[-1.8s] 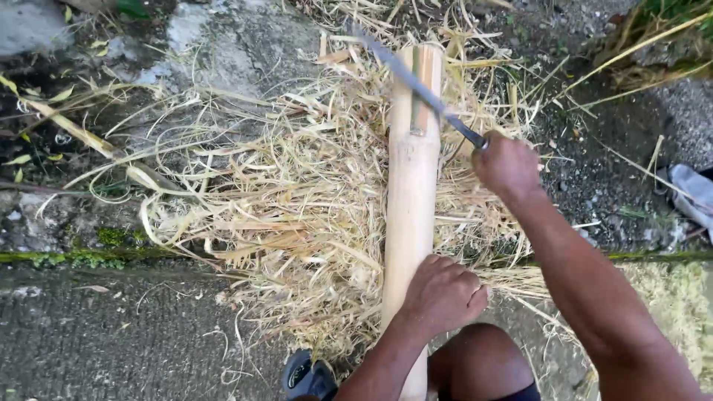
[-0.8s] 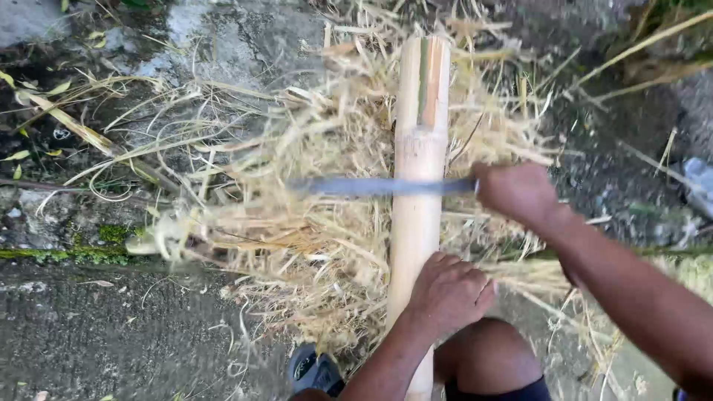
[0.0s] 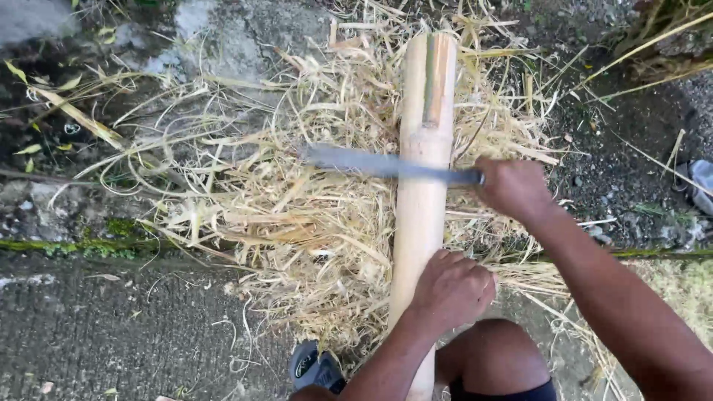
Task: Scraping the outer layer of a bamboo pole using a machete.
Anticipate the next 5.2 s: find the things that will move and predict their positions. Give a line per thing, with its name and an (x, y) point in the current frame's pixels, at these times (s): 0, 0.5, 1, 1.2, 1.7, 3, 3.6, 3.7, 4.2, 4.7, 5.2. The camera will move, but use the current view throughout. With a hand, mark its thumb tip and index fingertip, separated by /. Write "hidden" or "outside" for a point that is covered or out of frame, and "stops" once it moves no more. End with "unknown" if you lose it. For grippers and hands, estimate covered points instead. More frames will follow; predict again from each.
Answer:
machete with dark handle: (410, 169) (419, 134) (393, 208) (411, 155) (465, 79) (434, 92) (399, 209) (433, 113) (398, 186) (408, 133) (422, 164)
left hand: (491, 280)/(476, 288) (493, 285)/(478, 292) (490, 288)/(478, 294) (488, 289)/(478, 294) (492, 289)/(481, 296) (488, 280)/(474, 290) (492, 275)/(478, 278) (492, 279)/(480, 281) (488, 273)/(475, 277) (488, 274)/(475, 280) (474, 265)/(461, 261)
right hand: (479, 169)/(488, 172) (473, 166)/(481, 167) (456, 165)/(465, 160) (476, 168)/(480, 166) (490, 148)/(500, 145) (488, 138)/(508, 140) (467, 187)/(479, 184) (480, 153)/(490, 153) (472, 167)/(480, 170) (464, 156)/(473, 156) (484, 172)/(500, 174)

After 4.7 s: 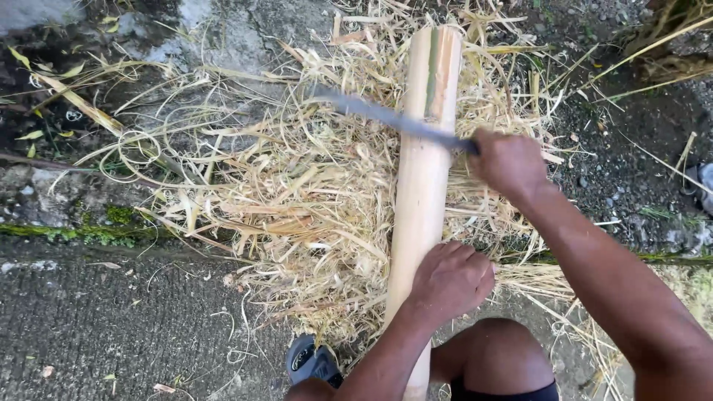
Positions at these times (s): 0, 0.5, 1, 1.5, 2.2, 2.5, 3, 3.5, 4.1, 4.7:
machete with dark handle: (414, 127) (427, 158) (437, 131) (435, 144) (429, 144) (433, 133) (426, 181) (409, 145) (415, 155) (412, 128)
pale shaved bamboo pole: (419, 212) (423, 209) (427, 172) stops
left hand: (487, 268)/(474, 273) (473, 257)/(461, 253) (382, 138)/(364, 125) (391, 143)/(366, 130) (378, 146)/(356, 139) (390, 134)/(355, 133) (383, 161)/(352, 152) (377, 138)/(340, 134) (373, 158)/(347, 152) (365, 131)/(341, 111)
right hand: (469, 151)/(479, 151) (489, 168)/(505, 170) (494, 132)/(513, 142) (485, 148)/(499, 153) (478, 160)/(491, 163) (476, 148)/(492, 155) (478, 167)/(485, 172) (464, 159)/(469, 160) (462, 163)/(476, 169) (463, 125)/(469, 123)

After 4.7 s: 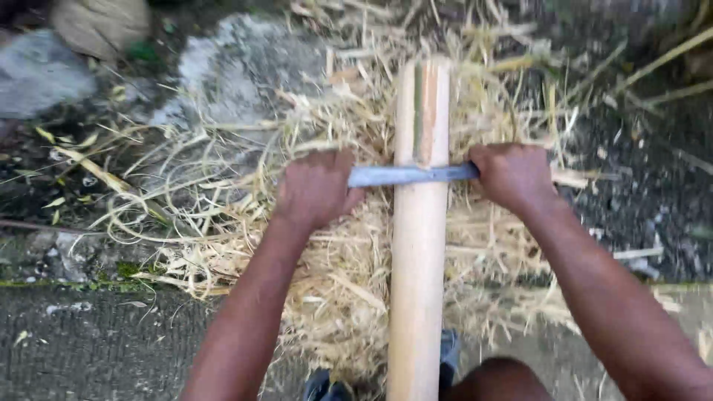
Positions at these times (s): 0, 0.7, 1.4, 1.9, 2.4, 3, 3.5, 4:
machete with dark handle: (414, 174) (419, 236) (417, 188) (421, 208) (432, 130) (415, 214) (408, 203) (422, 130)
left hand: (363, 181)/(338, 162) (394, 237)/(345, 227) (397, 179)/(345, 168) (394, 213)/(344, 194) (416, 149)/(356, 136) (394, 224)/(345, 214) (391, 218)/(335, 209) (415, 140)/(356, 127)
right hand: (473, 166)/(480, 164) (476, 230)/(487, 229) (478, 180)/(490, 188) (483, 209)/(490, 213) (490, 154)/(490, 151) (473, 212)/(480, 218) (468, 210)/(471, 209) (487, 135)/(495, 134)

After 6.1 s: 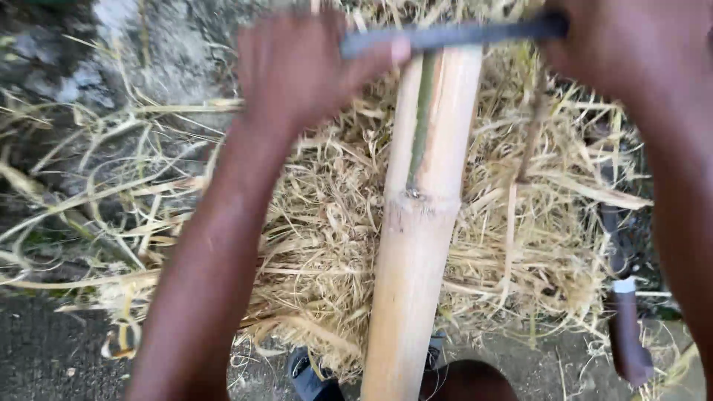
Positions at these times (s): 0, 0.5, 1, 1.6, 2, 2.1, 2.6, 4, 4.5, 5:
machete with dark handle: (446, 36) (425, 245) (428, 204) (456, 58) (446, 109) (454, 106) (459, 97) (437, 223) (433, 255) (438, 168)
right hand: (550, 17)/(563, 28) (488, 219)/(498, 215) (501, 192)/(505, 191) (536, 61)/(548, 76) (526, 112)/(530, 116) (532, 98)/(537, 108) (539, 89)/(546, 98) (508, 212)/(530, 209) (510, 235)/(527, 238) (507, 208)/(529, 207)

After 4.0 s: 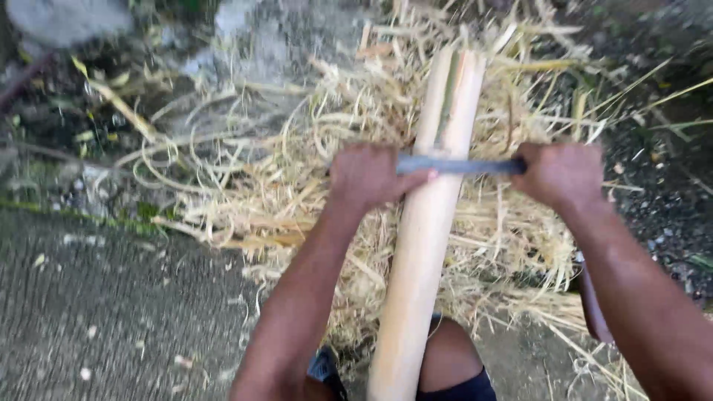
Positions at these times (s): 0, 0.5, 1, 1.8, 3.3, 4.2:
machete with dark handle: (459, 166) (455, 190) (463, 123) (481, 76) (467, 104) (458, 116)
left hand: (433, 180)/(382, 179) (429, 192)/(376, 196) (430, 165)/(377, 160) (457, 85)/(401, 91) (456, 115)/(392, 111) (441, 134)/(391, 135)
right hand: (511, 169)/(526, 169) (512, 184)/(524, 189) (510, 166)/(526, 167) (544, 75)/(556, 71) (527, 116)/(529, 123) (526, 113)/(544, 113)

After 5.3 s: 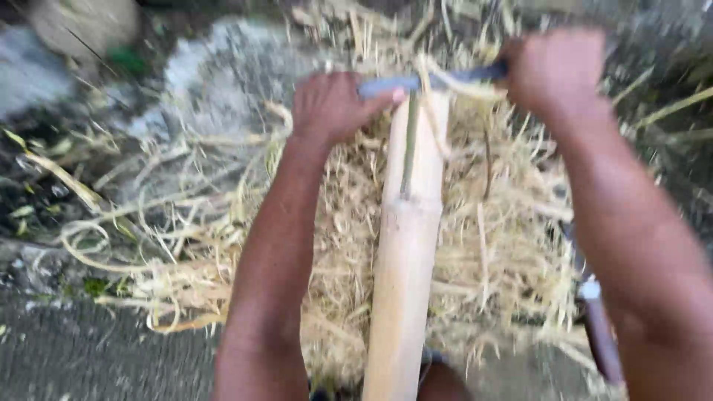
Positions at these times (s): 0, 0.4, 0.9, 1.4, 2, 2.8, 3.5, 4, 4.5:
machete with dark handle: (437, 79) (430, 181) (422, 267) (433, 227) (413, 231) (419, 255) (413, 250) (414, 176) (420, 233)
pale shaved bamboo pole: (404, 263) (404, 263) (376, 227) (380, 232) stops
left hand: (400, 99)/(353, 107) (398, 205)/(356, 200) (364, 221)/(336, 245) (367, 195)/(345, 214) (351, 170)/(329, 190) (360, 203)/(334, 227) (359, 201)/(326, 216) (366, 138)/(329, 162) (368, 187)/(333, 206)
right hand: (499, 84)/(512, 72) (496, 149)/(522, 166) (494, 269)/(508, 273) (487, 239)/(498, 243) (484, 219)/(495, 218) (487, 252)/(488, 249) (477, 251)/(479, 249) (476, 219)/(482, 211) (478, 260)/(486, 248)

